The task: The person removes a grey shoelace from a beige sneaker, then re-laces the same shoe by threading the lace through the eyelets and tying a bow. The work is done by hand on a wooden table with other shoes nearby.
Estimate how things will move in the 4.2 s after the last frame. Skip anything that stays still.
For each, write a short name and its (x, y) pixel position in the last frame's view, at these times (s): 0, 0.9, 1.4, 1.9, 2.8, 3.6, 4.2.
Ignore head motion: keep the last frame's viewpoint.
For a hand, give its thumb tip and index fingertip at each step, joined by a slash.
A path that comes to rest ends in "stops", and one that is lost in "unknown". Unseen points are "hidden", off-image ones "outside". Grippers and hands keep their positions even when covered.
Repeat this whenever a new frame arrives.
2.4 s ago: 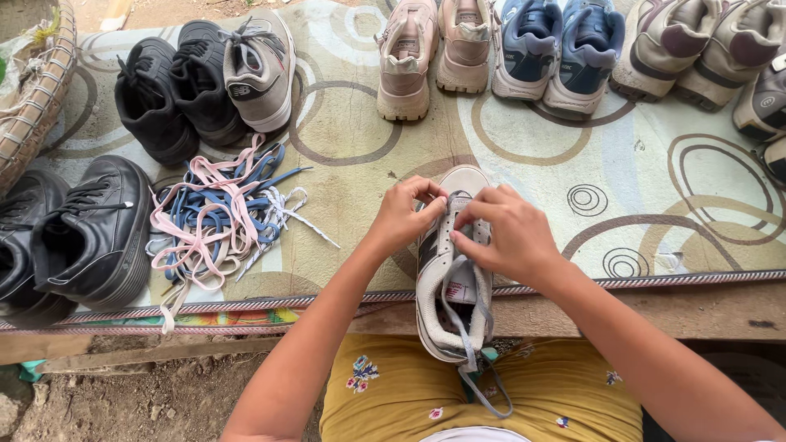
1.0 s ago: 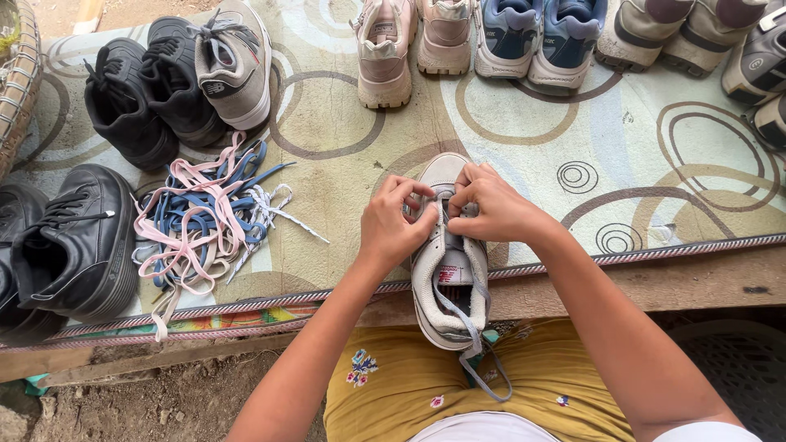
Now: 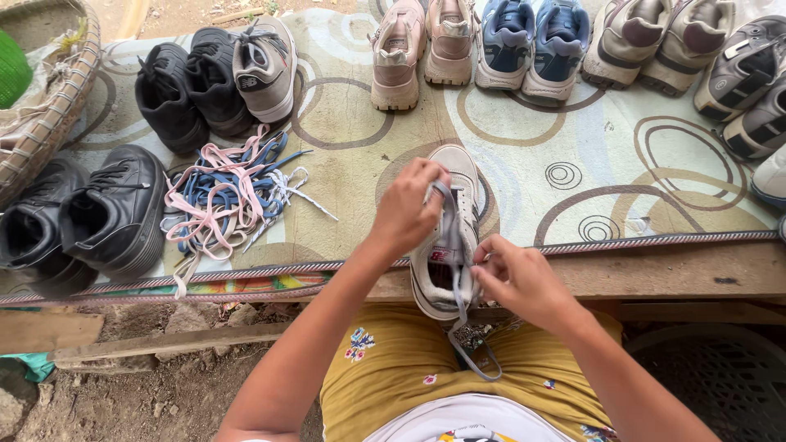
beige sneaker with dark side logo: (446, 233) (455, 208) (461, 154) (460, 153) (460, 153) (463, 183) (468, 182)
grey shoelace: (458, 264) (470, 243) (477, 205) (472, 202) (470, 236) (464, 216) (478, 194)
left hand: (449, 182)/(444, 184) (443, 220)/(425, 188) (461, 158)/(463, 135) (467, 190)/(470, 176) (457, 218)/(473, 195) (452, 168)/(433, 136) (454, 174)/(433, 138)
right hand: (474, 272)/(479, 265) (480, 207)/(492, 197) (478, 162)/(492, 155) (484, 193)/(476, 212) (489, 254)/(473, 260) (458, 131)/(452, 121) (470, 91)/(476, 88)

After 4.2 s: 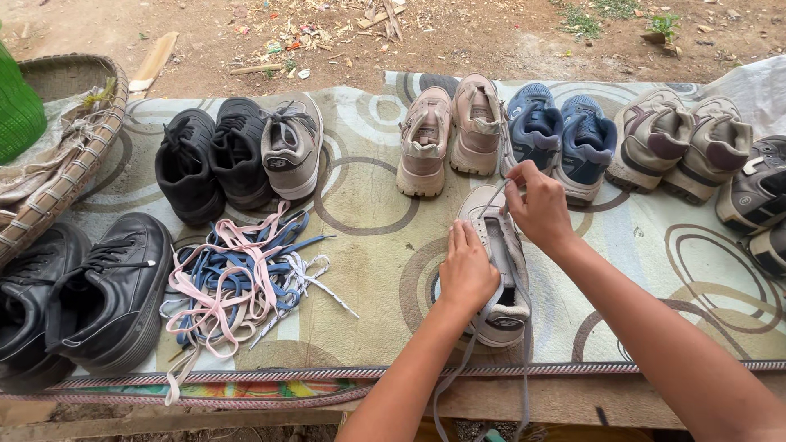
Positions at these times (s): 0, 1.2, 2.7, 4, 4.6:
grey shoelace: (510, 289) (523, 333) (497, 297) (536, 350) outside
left hand: (482, 261)/(461, 220) (480, 257)/(459, 219) (482, 260)/(459, 220) (475, 284)/(446, 250) outside
right hand: (508, 182)/(512, 179) (525, 310)/(549, 329) (508, 195)/(520, 194) (561, 384)/(551, 398) outside

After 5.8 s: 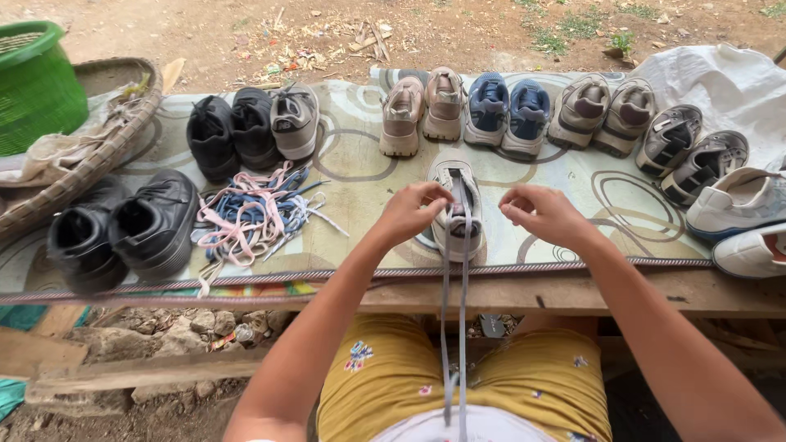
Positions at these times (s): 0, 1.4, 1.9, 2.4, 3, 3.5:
beige sneaker with dark side logo: (456, 206) (465, 218) (461, 238) (461, 243) (464, 234) (464, 234)
grey shoelace: (456, 276) (458, 236) (474, 228) (458, 225) (487, 290) (495, 235)
left hand: (447, 201)/(453, 200) (452, 183)/(461, 189) (432, 171)/(455, 147) (458, 148)/(480, 131) (455, 255)/(470, 265) (371, 184)/(382, 202)
right hand: (502, 209)/(500, 207) (459, 232)/(453, 220) (457, 216)/(451, 215) (453, 221)/(445, 209) (461, 315)/(437, 293) (584, 279)/(589, 308)

